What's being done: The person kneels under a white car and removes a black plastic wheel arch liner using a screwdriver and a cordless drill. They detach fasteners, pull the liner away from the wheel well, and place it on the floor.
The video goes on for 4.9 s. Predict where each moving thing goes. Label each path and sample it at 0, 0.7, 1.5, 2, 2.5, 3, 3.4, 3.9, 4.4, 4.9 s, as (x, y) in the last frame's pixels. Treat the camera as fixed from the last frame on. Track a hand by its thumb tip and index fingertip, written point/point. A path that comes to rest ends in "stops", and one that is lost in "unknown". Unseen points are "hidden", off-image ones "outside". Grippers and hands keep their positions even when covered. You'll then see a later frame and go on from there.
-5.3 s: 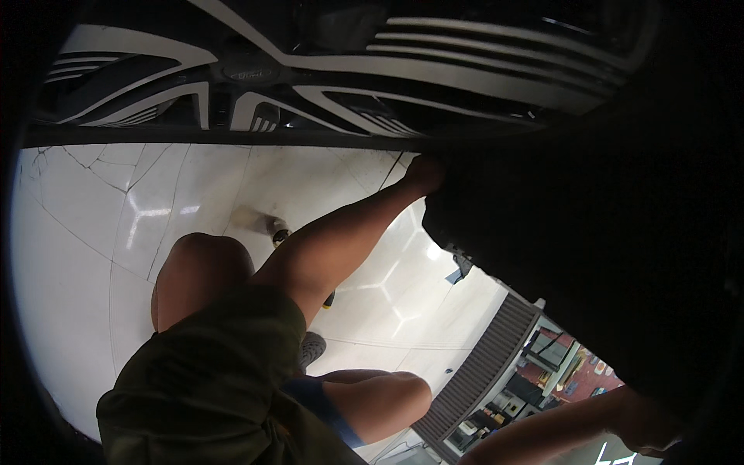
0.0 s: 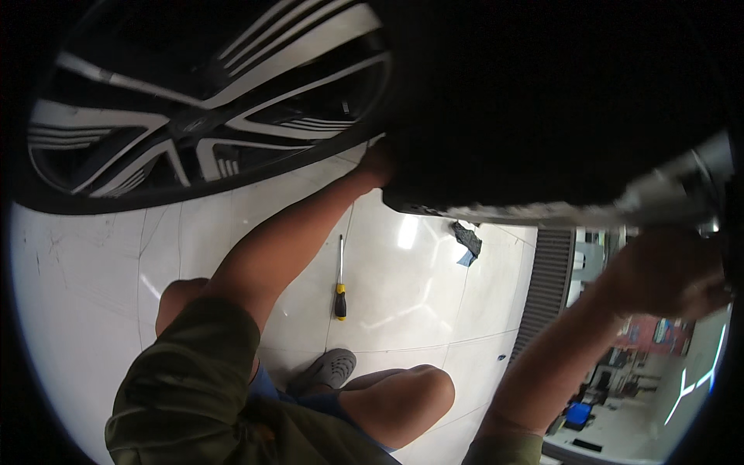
left hand: (412, 159)/(411, 141) (372, 136)/(372, 124) (308, 156)/(302, 155) (358, 168)/(350, 153) (361, 168)/(350, 151) (368, 173)/(358, 157) (380, 178)/(370, 159) stops

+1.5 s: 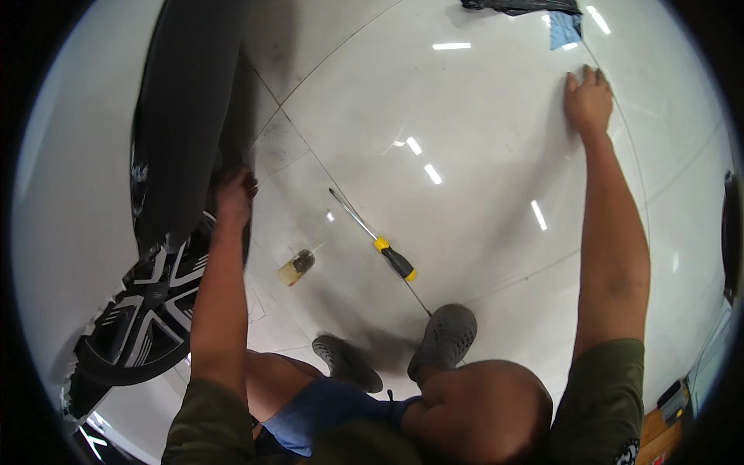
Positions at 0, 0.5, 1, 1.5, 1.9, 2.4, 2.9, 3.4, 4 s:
left hand: (240, 170)/(246, 167) (295, 100)/(275, 103) (291, 101)/(268, 106) (301, 93)/(278, 98) (315, 79)/(285, 83) (314, 82)/(285, 88) (311, 85)/(284, 88) (318, 82)/(290, 86) (309, 95)/(284, 95)
right hand: (572, 74)/(589, 66) (572, 82)/(591, 68) (577, 129)/(583, 120) (329, 205)/(322, 193) (299, 237)/(294, 222) (287, 193)/(281, 188) (285, 192)/(280, 189) (285, 192)/(278, 189) (268, 185)/(261, 184)

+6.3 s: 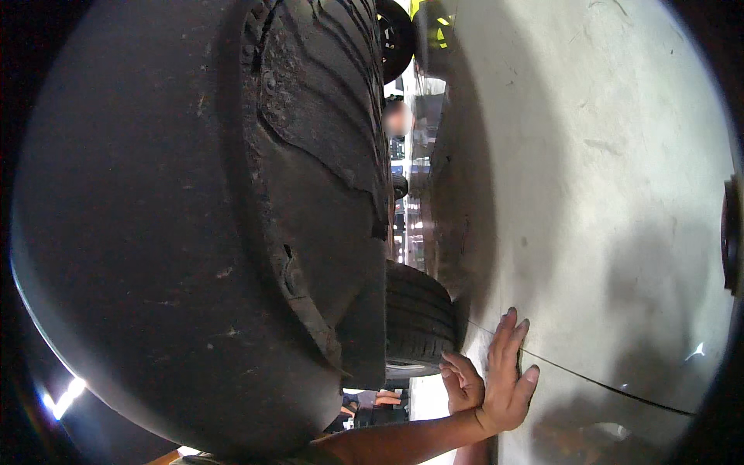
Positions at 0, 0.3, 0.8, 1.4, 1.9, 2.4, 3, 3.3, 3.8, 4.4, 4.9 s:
left hand: (536, 367)/(522, 322) (536, 371)/(521, 324) (650, 444)/(679, 348) (641, 459)/(658, 389) unknown
right hand: (443, 373)/(447, 357) (440, 375)/(444, 358) (447, 378)/(441, 372) (341, 316)/(325, 283) (332, 338)/(322, 281) (344, 351)/(332, 289) (455, 285)/(462, 238) (472, 267)/(482, 226) (477, 291)/(488, 250) (461, 271)/(457, 238) outside

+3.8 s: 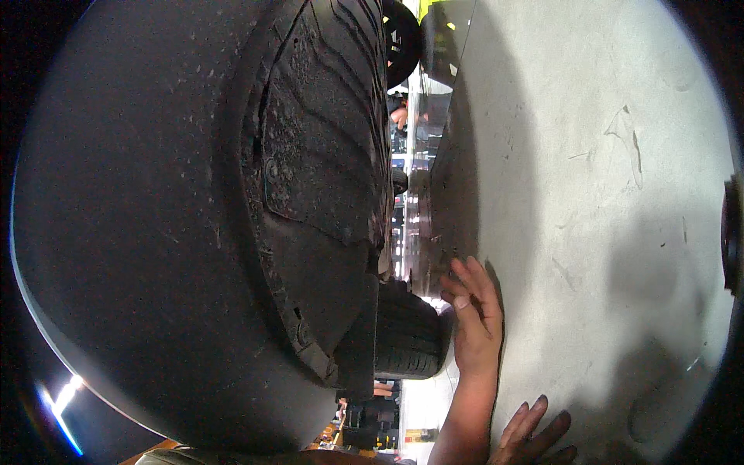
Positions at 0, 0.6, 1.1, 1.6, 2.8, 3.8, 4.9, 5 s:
left hand: outside/(587, 438) outside/(571, 415) (568, 448)/(574, 374) (570, 433)/(580, 355) (652, 200)/(580, 155) (644, 191)/(568, 160) unknown
right hand: (457, 298)/(470, 261) (444, 278)/(444, 247) outside unknown

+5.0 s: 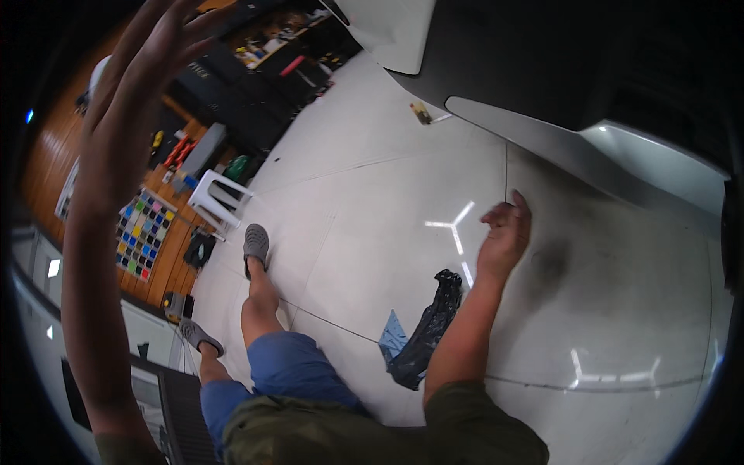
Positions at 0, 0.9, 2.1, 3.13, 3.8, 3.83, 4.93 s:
right hand: (516, 211)/(513, 193) (631, 167)/(627, 143) (536, 102)/(532, 89) (519, 93)/(515, 73) (537, 78)/(523, 75) (538, 79)/(524, 76) (567, 105)/(542, 82)

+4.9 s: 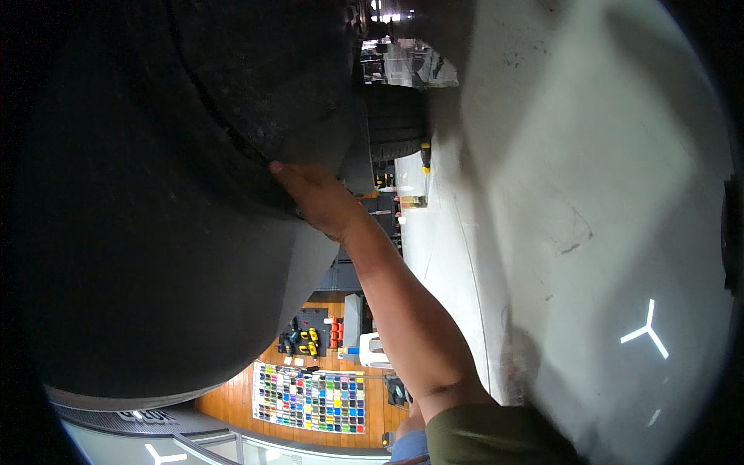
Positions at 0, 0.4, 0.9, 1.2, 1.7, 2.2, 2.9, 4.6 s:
left hand: outside/(425, 460) outside/(433, 458) outside/(428, 458) outside/(429, 459) outside outside/(430, 456) (413, 464)/(411, 444) (335, 307)/(336, 306)
right hand: (273, 169)/(270, 175) (269, 159)/(284, 180) (312, 156)/(310, 167) (355, 176)/(347, 163) (337, 186)/(323, 178) (374, 179)/(364, 168) (380, 198)/(372, 183) (497, 326)/(500, 296)

